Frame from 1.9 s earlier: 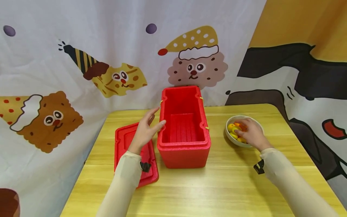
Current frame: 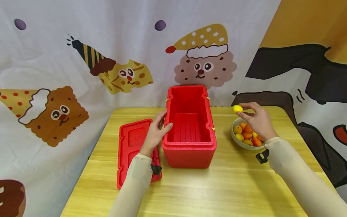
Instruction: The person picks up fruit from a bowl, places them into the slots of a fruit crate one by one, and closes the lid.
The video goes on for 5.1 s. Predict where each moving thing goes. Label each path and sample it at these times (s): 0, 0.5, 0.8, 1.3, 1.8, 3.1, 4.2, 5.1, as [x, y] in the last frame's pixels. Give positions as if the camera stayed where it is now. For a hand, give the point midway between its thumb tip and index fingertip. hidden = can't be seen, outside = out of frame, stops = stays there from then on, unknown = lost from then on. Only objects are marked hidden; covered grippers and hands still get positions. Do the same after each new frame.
small yellow fruit: [238, 109] [220, 96] [214, 94] [206, 92] [198, 91] [189, 106] [184, 113] [184, 113]
right hand: [240, 109] [222, 96] [215, 94] [208, 92] [199, 91] [191, 95] [197, 94] [226, 101]

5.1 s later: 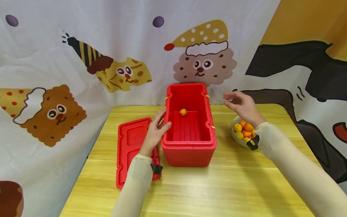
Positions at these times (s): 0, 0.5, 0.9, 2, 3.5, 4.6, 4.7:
small orange-red fruit: [248, 127] [248, 127] [248, 127] [249, 127] [251, 123] [245, 113] [242, 111]
right hand: [226, 99] [238, 110] [244, 120] [250, 127] [252, 122] [245, 112] [243, 110]

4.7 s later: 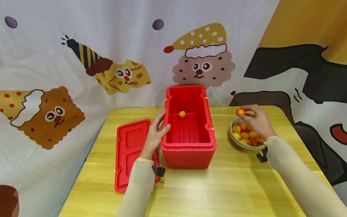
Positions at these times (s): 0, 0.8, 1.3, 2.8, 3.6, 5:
small orange-red fruit: [241, 112] [234, 107] [227, 102] [201, 91] [194, 91] [177, 113]
right hand: [242, 112] [234, 107] [227, 101] [201, 91] [193, 92] [198, 92]

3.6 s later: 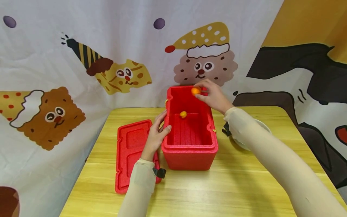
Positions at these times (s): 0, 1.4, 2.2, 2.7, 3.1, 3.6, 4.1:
small orange-red fruit: [196, 91] [178, 114] stops
right hand: [195, 92] [200, 93] [213, 92] [221, 97] [224, 104] [231, 111] [235, 120]

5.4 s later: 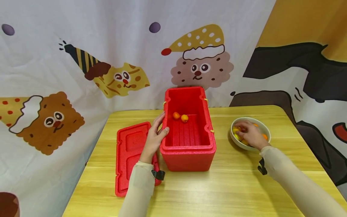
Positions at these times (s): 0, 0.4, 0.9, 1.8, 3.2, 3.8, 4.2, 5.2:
small yellow fruit: [236, 130] [237, 131] [237, 132] [239, 128] [236, 109] [230, 98] [223, 94] [203, 90]
right hand: [237, 129] [237, 132] [237, 132] [239, 127] [237, 107] [230, 96] [225, 92] [204, 89]

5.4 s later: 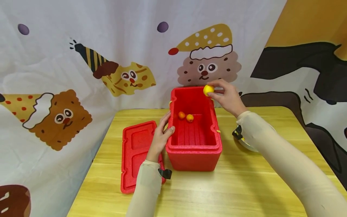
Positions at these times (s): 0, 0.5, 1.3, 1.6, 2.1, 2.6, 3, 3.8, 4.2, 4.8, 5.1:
small yellow fruit: [208, 90] [204, 91] [202, 96] [200, 96] [194, 122] stops
right hand: [209, 89] [205, 91] [201, 96] [200, 97] [199, 101] [199, 101] [204, 99] [217, 98] [234, 104] [247, 112] [252, 114]

